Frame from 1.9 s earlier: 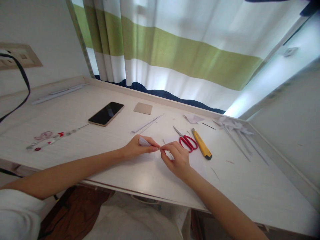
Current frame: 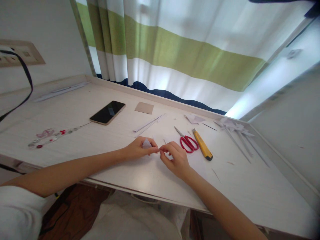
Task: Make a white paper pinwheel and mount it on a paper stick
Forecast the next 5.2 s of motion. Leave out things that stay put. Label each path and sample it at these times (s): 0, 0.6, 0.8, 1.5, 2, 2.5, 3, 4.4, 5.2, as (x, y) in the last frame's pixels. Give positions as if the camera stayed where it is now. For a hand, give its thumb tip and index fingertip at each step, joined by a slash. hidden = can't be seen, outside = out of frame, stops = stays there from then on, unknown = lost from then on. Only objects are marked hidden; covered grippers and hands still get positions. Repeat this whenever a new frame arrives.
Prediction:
creased white paper square: (147, 144) (148, 146) (148, 146) (148, 151) (148, 150) (149, 149) stops

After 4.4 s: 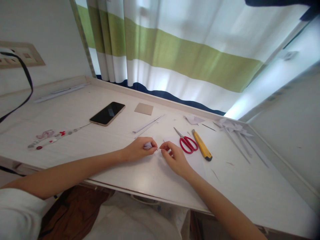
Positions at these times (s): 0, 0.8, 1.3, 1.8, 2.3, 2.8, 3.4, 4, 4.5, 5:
creased white paper square: (149, 146) (150, 148) (150, 146) (150, 140) (155, 145) (156, 144) (155, 144) (153, 143) (152, 141) (151, 141)
left hand: (156, 149)/(156, 150) (156, 151)/(157, 152) (157, 148)/(156, 150) (149, 134)/(156, 140) (156, 144)/(160, 138) (156, 141)/(156, 132) (155, 139)/(157, 130) (154, 136)/(156, 133) (150, 131)/(153, 128) (151, 129)/(154, 128)
right hand: (163, 152)/(161, 151) (157, 151)/(156, 151) (158, 148)/(156, 147) (184, 132)/(186, 125) (157, 154)/(160, 139) (167, 143)/(166, 137) (159, 154)/(160, 139) (161, 152)/(160, 141) (163, 149)/(161, 140) (162, 147)/(161, 142)

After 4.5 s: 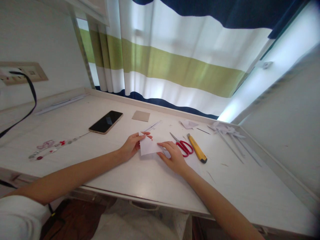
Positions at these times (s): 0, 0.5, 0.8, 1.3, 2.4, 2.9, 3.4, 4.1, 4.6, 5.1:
creased white paper square: (149, 147) (148, 146) (151, 144) (153, 147) (156, 144) (156, 145) (159, 148) (157, 148) (156, 150) (157, 146)
left hand: (147, 136)/(150, 134) (147, 135)/(151, 134) (148, 143)/(154, 136) (152, 159)/(157, 139) (151, 159)/(158, 137) (148, 152)/(157, 140) (151, 144)/(157, 143) (153, 149)/(156, 149) (153, 149)/(155, 151) (153, 146)/(155, 146)
right hand: (160, 154)/(157, 145) (159, 151)/(157, 147) (162, 147)/(159, 144) (165, 144)/(161, 142) (167, 141)/(165, 140) (165, 143)/(163, 141) (165, 149)/(163, 140) (166, 144)/(163, 159) (166, 143)/(166, 149) (167, 142)/(168, 148)

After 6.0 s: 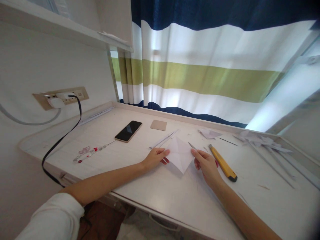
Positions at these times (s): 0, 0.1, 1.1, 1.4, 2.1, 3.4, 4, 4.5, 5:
creased white paper square: (179, 154) (190, 150) (192, 143) (193, 142) (177, 151) (175, 142) (183, 147) (178, 140) (171, 135)
red-handled scissors: (202, 155) (202, 155) (202, 155) (202, 155) (202, 155) (196, 127) (197, 130) (193, 130) (196, 153)
left hand: (171, 154)/(172, 156) (171, 155)/(174, 159) (189, 164)/(196, 160) (192, 157)/(194, 150) (177, 154)/(178, 153) (177, 141)/(179, 148) (186, 155)/(185, 165) (182, 150)/(176, 159) (177, 141)/(174, 152)
right hand: (193, 149)/(193, 157) (202, 146)/(198, 149) unknown

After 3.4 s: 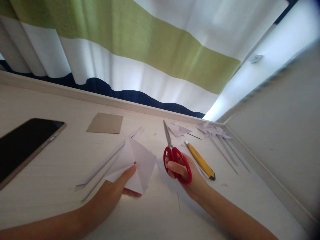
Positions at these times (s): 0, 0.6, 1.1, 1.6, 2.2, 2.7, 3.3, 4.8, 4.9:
creased white paper square: (134, 164) (147, 175) (138, 164) (122, 158) (124, 159) (124, 161) (128, 167) stops
red-handled scissors: (174, 155) (178, 157) (174, 160) (175, 200) (174, 210) (173, 211) (171, 214) stops
left hand: (137, 164)/(141, 173) (152, 196)/(151, 218) (146, 183)/(134, 218) (135, 169)/(129, 202) (136, 173)/(138, 200) (137, 174)/(138, 203) (141, 182)/(136, 226) stops
right hand: (167, 164)/(168, 163) (168, 163)/(172, 156) (171, 163)/(168, 161) (176, 209)/(171, 208) (172, 220)/(173, 221) (166, 225)/(170, 222) (168, 221)/(168, 227) (168, 220)/(172, 235) (167, 221)/(172, 235)

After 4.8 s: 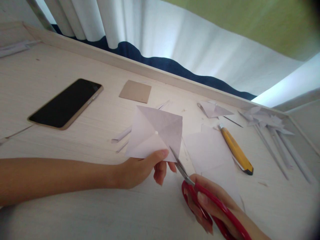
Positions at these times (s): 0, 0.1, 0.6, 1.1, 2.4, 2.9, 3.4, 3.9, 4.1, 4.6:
creased white paper square: (157, 133) (156, 133) (158, 132) (158, 133) (157, 132) (157, 134) (157, 137) (157, 138) (158, 140) (159, 142)
red-handled scissors: (195, 187) (195, 187) (194, 189) (194, 190) (191, 191) (192, 194) (191, 194) (191, 196) (191, 197) (192, 199)
left hand: (167, 150)/(161, 183) (167, 149)/(161, 182) (167, 149)/(169, 178) (167, 150)/(168, 177) (166, 150)/(165, 180) (167, 155)/(164, 184) (169, 158)/(163, 189) (170, 159)/(159, 193) (173, 163)/(159, 197) (178, 164)/(158, 200)
right hand: (192, 191)/(192, 203) (192, 191)/(193, 203) (192, 196)/(192, 210) (197, 199)/(194, 208) (194, 200)/(191, 202) (199, 210)/(191, 206) (195, 208)/(189, 204) (195, 224)/(189, 205) (198, 220)/(190, 207) (198, 225)/(189, 207)

